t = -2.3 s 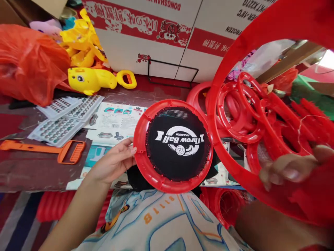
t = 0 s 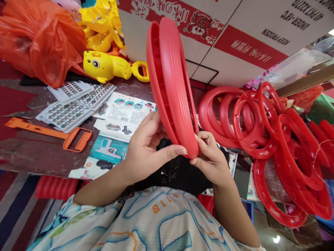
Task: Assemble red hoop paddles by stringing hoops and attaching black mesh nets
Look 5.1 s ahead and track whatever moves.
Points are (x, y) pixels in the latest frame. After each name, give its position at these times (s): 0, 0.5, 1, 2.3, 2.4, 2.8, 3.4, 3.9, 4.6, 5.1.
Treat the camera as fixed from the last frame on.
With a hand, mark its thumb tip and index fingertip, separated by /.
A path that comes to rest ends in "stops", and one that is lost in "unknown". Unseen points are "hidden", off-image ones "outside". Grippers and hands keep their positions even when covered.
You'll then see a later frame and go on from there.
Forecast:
red hoop half with black mesh net: (161, 91) (158, 88) (163, 90) (182, 108) (183, 109) (168, 56) (212, 151) (213, 148) (177, 139) (185, 134)
red plastic hoop half: (178, 88) (175, 88) (178, 89) (182, 107) (183, 108) (165, 48) (214, 148) (214, 143) (179, 135) (187, 130)
left hand: (183, 146)/(180, 113) (181, 145)/(180, 113) (179, 144)/(180, 126) (151, 104)/(150, 107) (151, 103)/(150, 108) (140, 110)/(132, 112) (158, 157)/(174, 146) (208, 179)/(208, 146) (169, 147)/(165, 125) (132, 140)/(152, 103)
right hand: (189, 161)/(193, 132) (188, 159)/(191, 130) (185, 158)/(188, 129) (182, 141)/(183, 130) (182, 141)/(182, 130) (179, 148)/(191, 123) (254, 170)/(244, 149) (224, 165)/(221, 146) (194, 167)/(196, 138) (196, 146)/(202, 142)

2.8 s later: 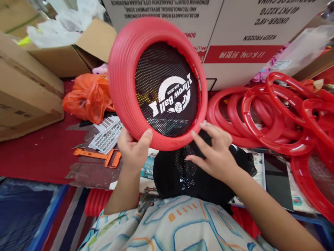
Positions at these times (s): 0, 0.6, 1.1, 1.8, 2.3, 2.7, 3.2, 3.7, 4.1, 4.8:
red hoop half with black mesh net: (162, 89) (211, 150) (207, 146) (179, 144) (182, 138) (169, 134) (168, 131) (173, 134) (178, 133) (181, 130)
red plastic hoop half: (159, 85) (212, 146) (208, 142) (179, 140) (183, 135) (170, 132) (168, 128) (175, 126) (180, 126) (182, 127)
left hand: (150, 128)/(145, 131) (170, 163)/(180, 151) (211, 174)/(203, 145) (173, 151)/(170, 135) (144, 146)/(155, 122) unknown
right hand: (187, 153)/(191, 130) (245, 158)/(234, 142) (219, 159)/(214, 143) (194, 163)/(193, 140) (192, 146)/(201, 143) (190, 143)/(199, 138) (180, 152)/(191, 127) (194, 144)/(204, 129) (200, 143)/(210, 136) (198, 141)/(205, 142)

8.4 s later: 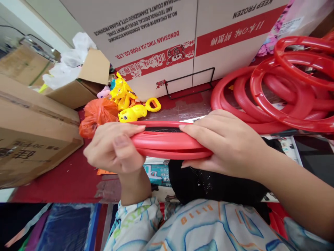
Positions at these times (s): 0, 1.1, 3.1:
red hoop half with black mesh net: (168, 145) (161, 148) (167, 148)
red plastic hoop half: (168, 135) (161, 138) (167, 140)
left hand: (121, 127)/(144, 128) (112, 135)/(135, 132) (124, 143)/(142, 133)
right hand: (180, 159)/(182, 130) (180, 153)/(191, 146) (186, 167)/(191, 138)

